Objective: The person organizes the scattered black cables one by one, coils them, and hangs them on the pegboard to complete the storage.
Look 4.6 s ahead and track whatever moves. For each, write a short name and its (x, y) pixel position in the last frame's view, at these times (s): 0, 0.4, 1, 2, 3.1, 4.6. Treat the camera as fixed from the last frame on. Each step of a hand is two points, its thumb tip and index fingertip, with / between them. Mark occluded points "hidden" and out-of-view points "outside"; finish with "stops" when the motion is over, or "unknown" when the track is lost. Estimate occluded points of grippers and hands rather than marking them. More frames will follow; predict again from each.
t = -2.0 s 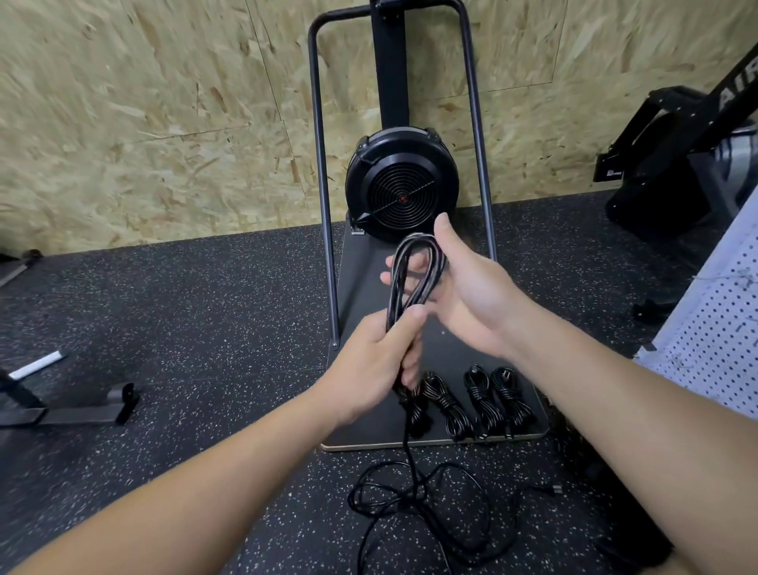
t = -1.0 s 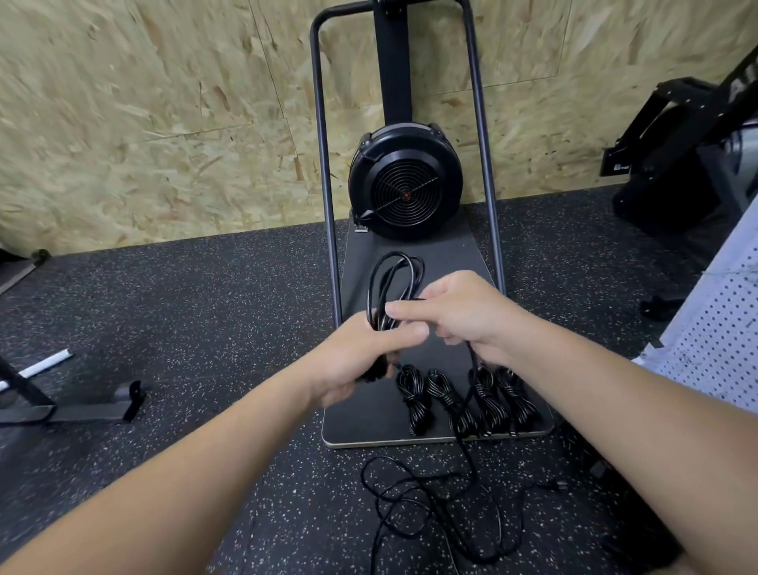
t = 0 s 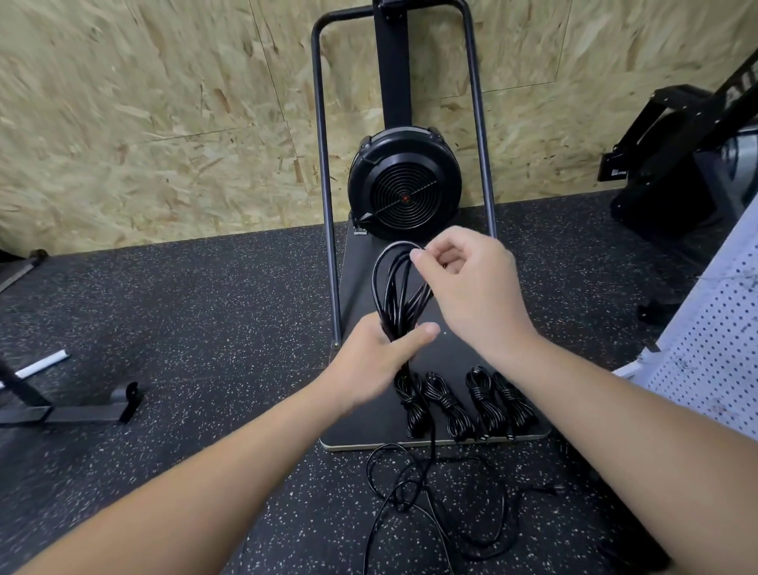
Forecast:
long black power cable: (399, 302) (390, 294) (323, 269) (351, 291) (406, 303) (420, 308)
left hand: (435, 329)/(401, 356) (413, 306)/(393, 345) (348, 271)/(341, 296) (376, 300)/(366, 321) (434, 338)/(397, 347) (437, 317)/(428, 354)
right hand: (420, 252)/(426, 266) (444, 254)/(431, 267) (399, 402)/(409, 403) (412, 331)/(433, 349) (409, 293)/(408, 297) (425, 231)/(426, 282)

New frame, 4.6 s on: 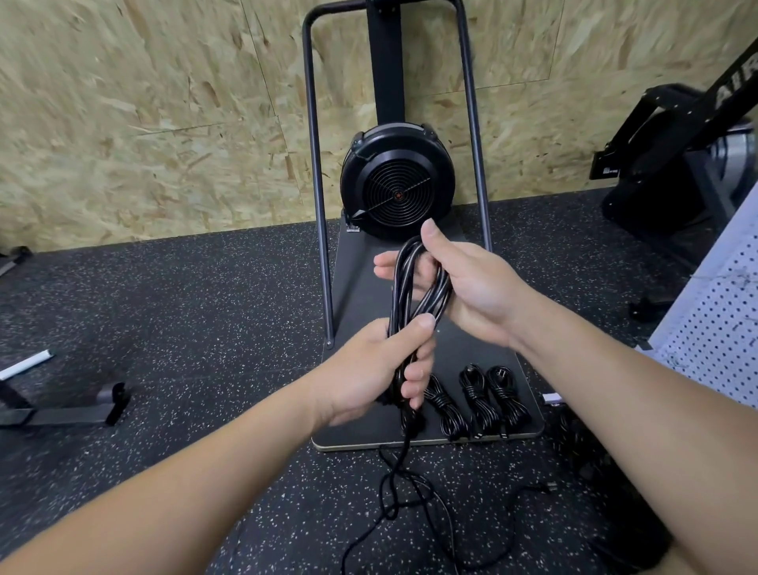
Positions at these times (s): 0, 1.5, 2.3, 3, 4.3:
long black power cable: (413, 308) (372, 307) (362, 302) (363, 292) (306, 276)
left hand: (431, 318)/(422, 356) (409, 332)/(402, 335) (393, 313)/(399, 336) (385, 307)/(394, 333) (336, 282)/(336, 295)
right hand: (419, 229)/(420, 282) (394, 281)/(390, 289) (396, 275)/(395, 293) (411, 264)/(412, 258) (418, 358)/(426, 351)

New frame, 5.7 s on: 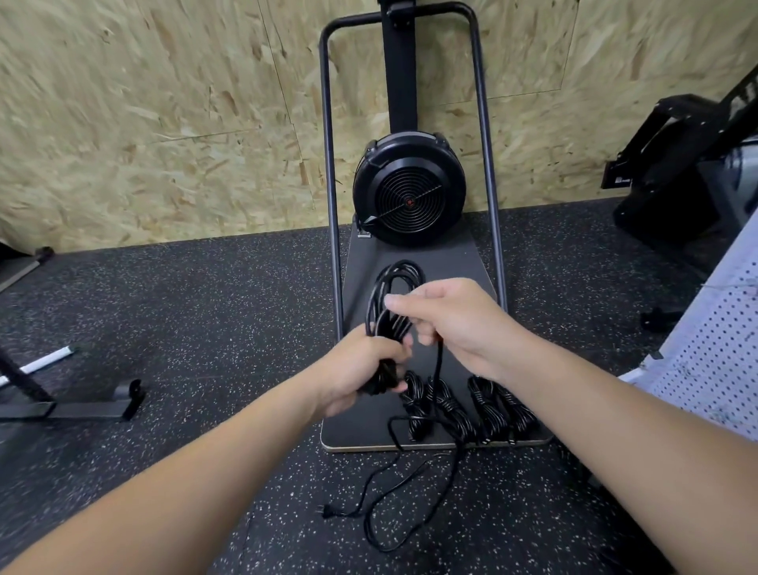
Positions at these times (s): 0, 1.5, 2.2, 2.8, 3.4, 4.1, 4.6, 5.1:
long black power cable: (390, 322) (374, 299) (344, 293) (384, 320) (338, 293) (378, 303) (390, 315) (340, 277)
left hand: (414, 357)/(414, 347) (400, 315)/(403, 334) (369, 297)/(363, 318) (405, 358)/(408, 352) (362, 323)/(363, 316) (415, 324)/(415, 315) (417, 334)/(420, 341) (377, 287)/(378, 294)
right hand: (387, 303)/(402, 322) (408, 274)/(395, 309) (399, 332)/(411, 345) (415, 346)/(407, 327) (414, 324)/(417, 338) (407, 274)/(413, 258) (418, 267)/(414, 284) (381, 356)/(388, 356)

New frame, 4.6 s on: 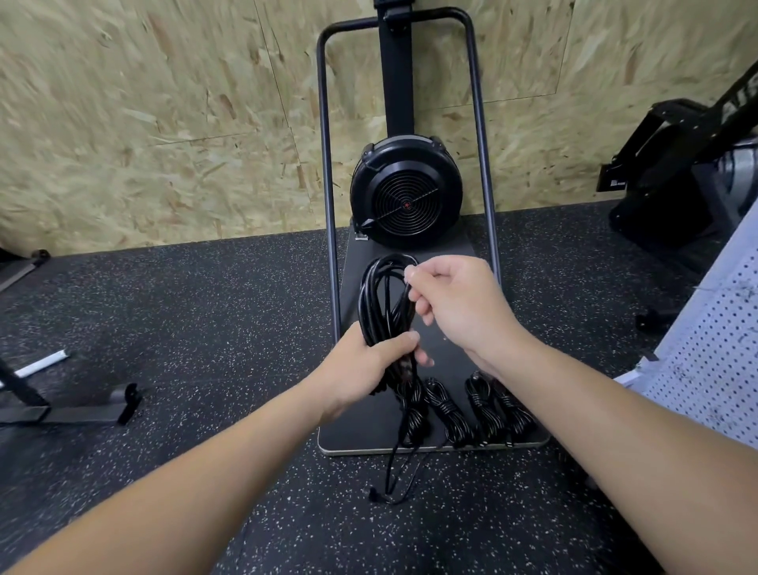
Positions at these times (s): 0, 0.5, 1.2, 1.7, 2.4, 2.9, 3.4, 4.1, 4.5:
long black power cable: (386, 318) (336, 280) (315, 288) (383, 336) (333, 292) (342, 306) (382, 322) (327, 290) (324, 285)
left hand: (413, 336)/(417, 343) (373, 290)/(375, 297) (351, 290)/(356, 297) (421, 348)/(408, 361) (353, 312)/(364, 308) (366, 332)/(372, 323) (413, 344)/(422, 338) (357, 303)/(359, 310) (354, 296)/(361, 303)
right hand: (414, 269)/(410, 287) (377, 358)/(385, 358) (464, 390)/(449, 405) (414, 333)/(408, 325) (445, 397)/(441, 379) (400, 325)/(417, 348) (409, 283)/(415, 281) (410, 356)/(417, 367) (421, 395)/(421, 369)

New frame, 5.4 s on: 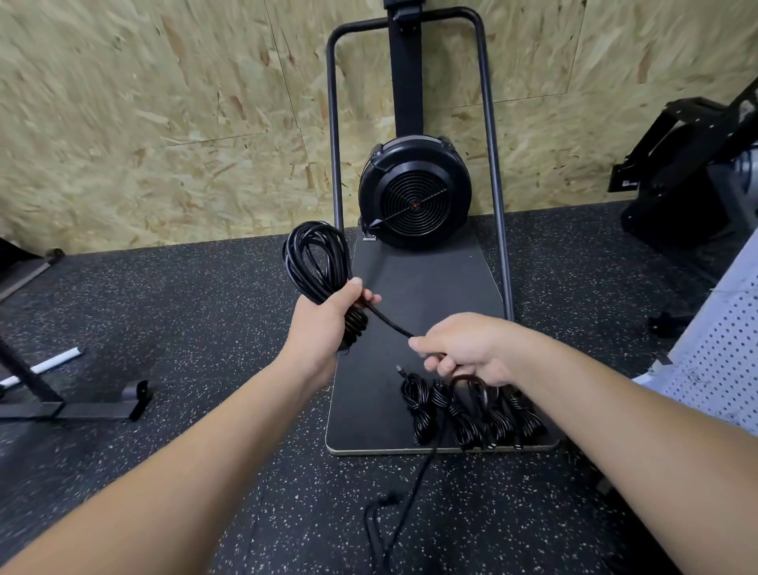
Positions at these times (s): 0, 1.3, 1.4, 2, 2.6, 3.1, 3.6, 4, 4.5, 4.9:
long black power cable: (323, 279) (322, 282) (321, 283) (310, 282) (395, 338) (367, 305) (381, 309) (362, 304) (384, 308) (377, 312)
left hand: (359, 284)/(363, 291) (359, 288)/(357, 293) (357, 291)/(356, 298) (344, 292)/(349, 285) (419, 377)/(424, 365) (383, 342)/(397, 326) (398, 350)/(409, 335) (388, 328)/(390, 322) (400, 339)/(404, 338) (393, 335)/(384, 345)
right hand: (412, 343)/(427, 357) (402, 388)/(396, 408) (414, 380)/(414, 387) (424, 376)/(440, 381) (391, 326)/(403, 339) (426, 317)/(445, 326) (424, 291)/(411, 301) (426, 322)/(427, 340) (431, 295)/(418, 310) (423, 293)/(406, 305)

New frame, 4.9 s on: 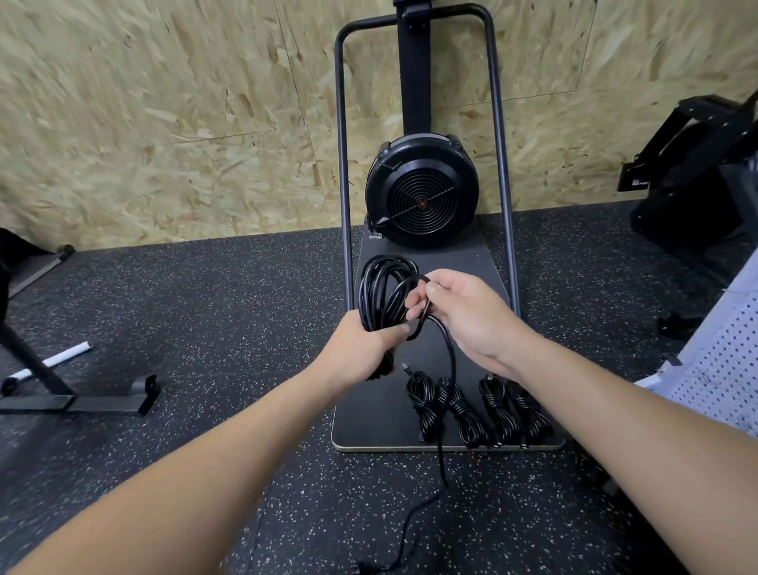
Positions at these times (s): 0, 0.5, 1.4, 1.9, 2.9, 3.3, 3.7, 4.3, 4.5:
long black power cable: (386, 308) (371, 311) (404, 302) (409, 316) (382, 321) (411, 352) (419, 360) (420, 348) (388, 344)
left hand: (401, 332)/(392, 342) (401, 319)/(394, 334) (437, 301)/(449, 312) (441, 346)/(445, 347) (406, 364)/(402, 354) (429, 396)/(432, 389) (435, 400)/(416, 403) (418, 385)/(410, 387) (384, 380)/(372, 382)
right hand: (432, 290)/(415, 302) (437, 281)/(418, 294) (447, 239)/(425, 256) (421, 253)/(422, 232) (402, 294)/(416, 306) (405, 307)/(418, 305) (407, 313)/(409, 328) (419, 305)/(430, 315) (438, 325)/(459, 329)

